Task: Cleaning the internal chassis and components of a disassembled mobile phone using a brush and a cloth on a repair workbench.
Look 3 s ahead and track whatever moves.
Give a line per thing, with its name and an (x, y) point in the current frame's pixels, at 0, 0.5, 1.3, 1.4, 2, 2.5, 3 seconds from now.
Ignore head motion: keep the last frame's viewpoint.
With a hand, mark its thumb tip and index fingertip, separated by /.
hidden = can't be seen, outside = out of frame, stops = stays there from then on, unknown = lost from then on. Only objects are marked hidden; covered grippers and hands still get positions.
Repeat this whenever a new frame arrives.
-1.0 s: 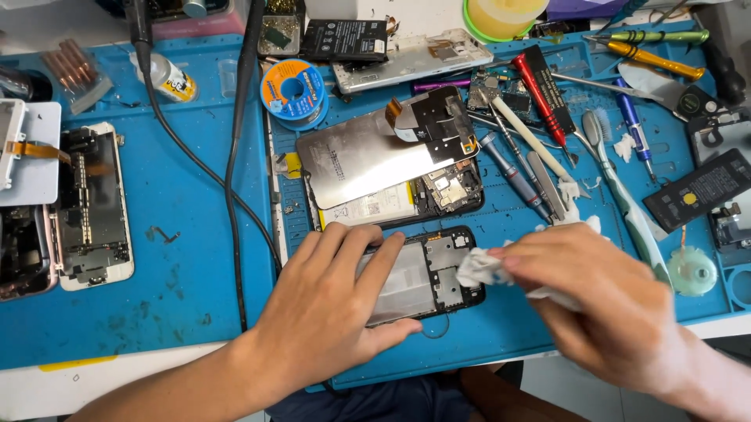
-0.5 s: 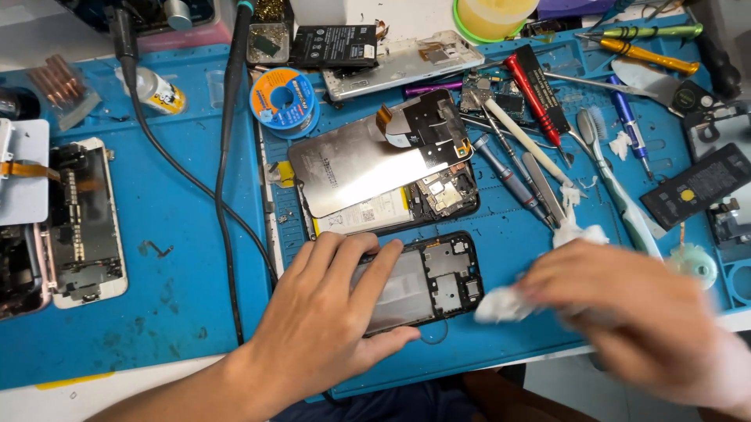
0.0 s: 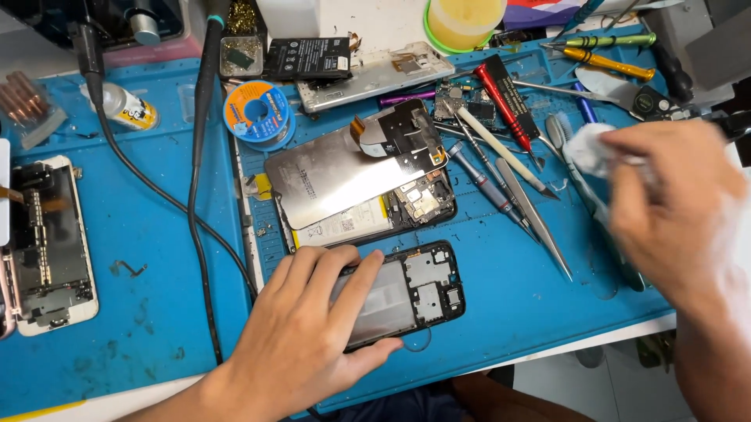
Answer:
white crumpled cloth: (594, 150) (633, 173) stops
gray-blue precision screwdriver: (488, 190) (488, 190) (487, 188) (485, 188) (497, 173) (510, 184) (489, 189)
left hand: (402, 344)/(378, 254) (402, 349)/(380, 253) (405, 349)/(381, 257) (406, 349)/(380, 260) (408, 352)/(382, 265) stops
right hand: (627, 164)/(615, 136) (559, 190)/(559, 181) (479, 212)/(497, 184) (478, 204)/(499, 182) (503, 197)/(511, 181) (505, 217)/(502, 168) (497, 221)/(497, 191)

